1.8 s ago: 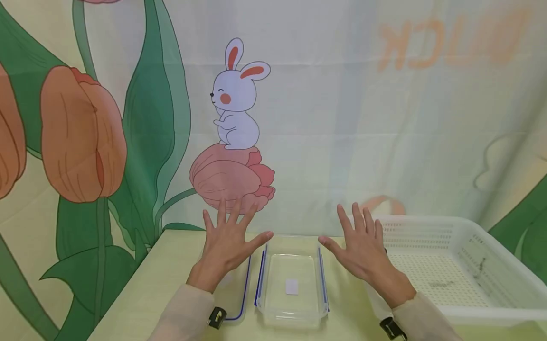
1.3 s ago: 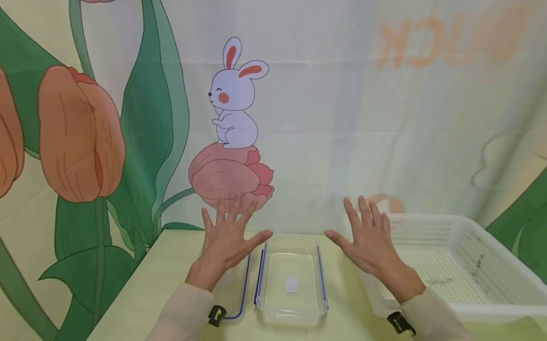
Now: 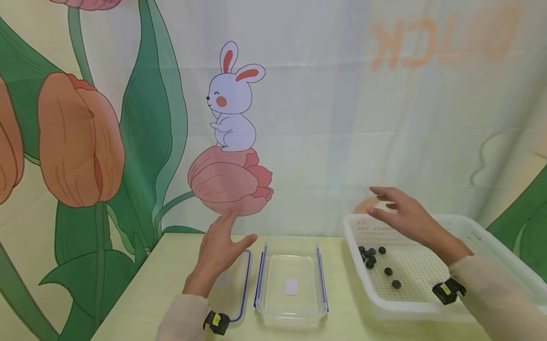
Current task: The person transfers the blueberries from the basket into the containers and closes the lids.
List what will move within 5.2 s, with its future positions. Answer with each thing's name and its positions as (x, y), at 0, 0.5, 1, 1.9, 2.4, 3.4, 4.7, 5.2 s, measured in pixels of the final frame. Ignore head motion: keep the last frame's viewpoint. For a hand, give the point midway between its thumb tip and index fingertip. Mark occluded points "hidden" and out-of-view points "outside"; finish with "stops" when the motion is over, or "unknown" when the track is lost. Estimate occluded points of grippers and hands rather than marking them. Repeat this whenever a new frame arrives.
blueberry: (382, 250) (382, 250) (382, 250) (382, 250) (381, 252) (367, 218) (298, 253) (281, 284)
left hand: (250, 217) (255, 229) (259, 238) (266, 248) stops
right hand: (361, 197) (361, 208) (364, 218) (370, 242) (372, 247) (359, 215) (299, 247) (283, 275)

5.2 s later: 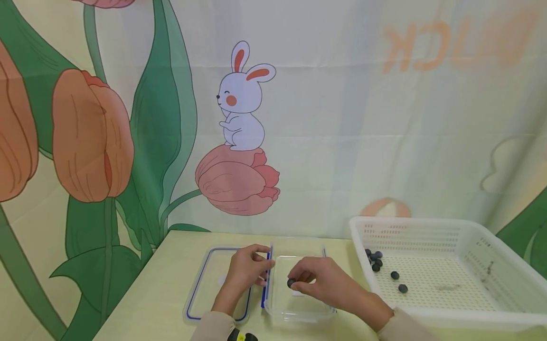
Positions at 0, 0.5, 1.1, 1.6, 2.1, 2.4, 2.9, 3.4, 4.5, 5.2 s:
blueberry: (291, 283) (283, 301) (312, 314) stops
blueberry: (403, 288) (403, 288) (403, 288) (403, 288) (403, 288) (403, 288) (403, 288) (403, 288) (394, 275) (369, 244)
right hand: (289, 276) (281, 292) (289, 278) (318, 247) (350, 233) (366, 234) (383, 251) (390, 264) (386, 266) (361, 240)

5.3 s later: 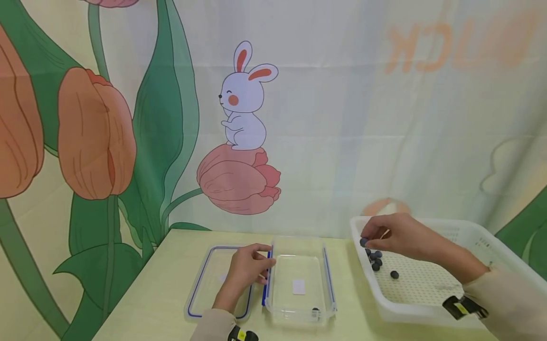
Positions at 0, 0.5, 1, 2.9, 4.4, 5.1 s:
blueberry: (364, 242) (333, 252) (299, 278) (277, 308) stops
right hand: (357, 238) (329, 247) (298, 271) (342, 228) (383, 257) (382, 261)

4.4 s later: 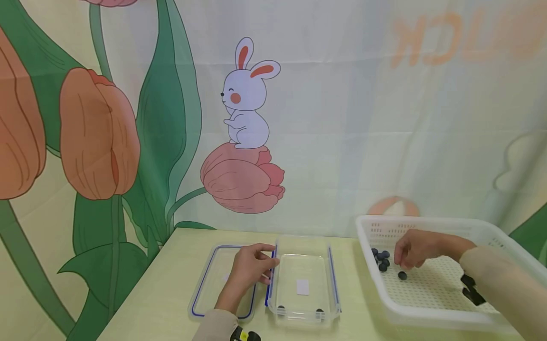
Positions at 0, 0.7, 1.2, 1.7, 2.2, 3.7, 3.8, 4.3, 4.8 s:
blueberry: (403, 276) (400, 272) (390, 246) (375, 231) (354, 238) (301, 299) (300, 301) (308, 321) (308, 321)
right hand: (391, 258) (389, 262) (379, 240) (366, 226) (348, 231) (298, 289) (298, 291) (300, 290) (316, 261)

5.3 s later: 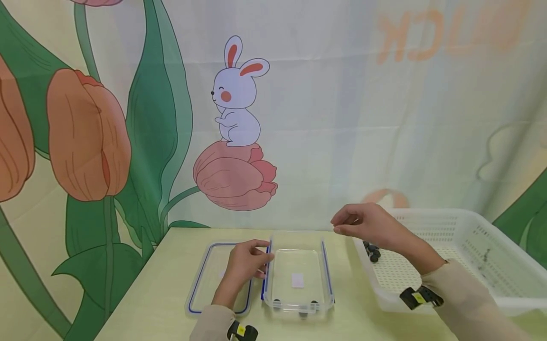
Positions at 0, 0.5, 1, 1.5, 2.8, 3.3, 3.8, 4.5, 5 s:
blueberry: hidden (378, 254) (378, 254) (378, 254) (366, 219) (345, 223) (322, 251) (297, 291) (291, 302)
right hand: (330, 224) (352, 213) (358, 223) (366, 239) (360, 214) (341, 219) (318, 246) (296, 282) (295, 287)

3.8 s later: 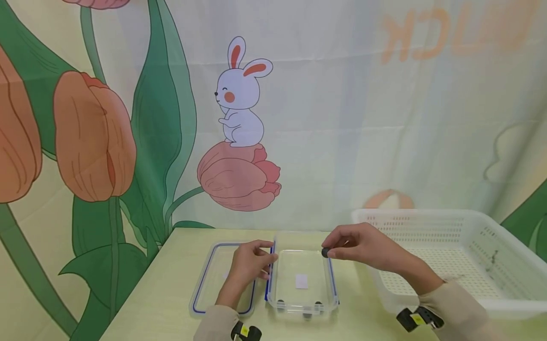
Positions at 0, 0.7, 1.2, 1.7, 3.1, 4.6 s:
blueberry: (326, 252) (301, 292) (294, 302) stops
right hand: (322, 247) (299, 283) (299, 288) (313, 258) (365, 231) (368, 243)

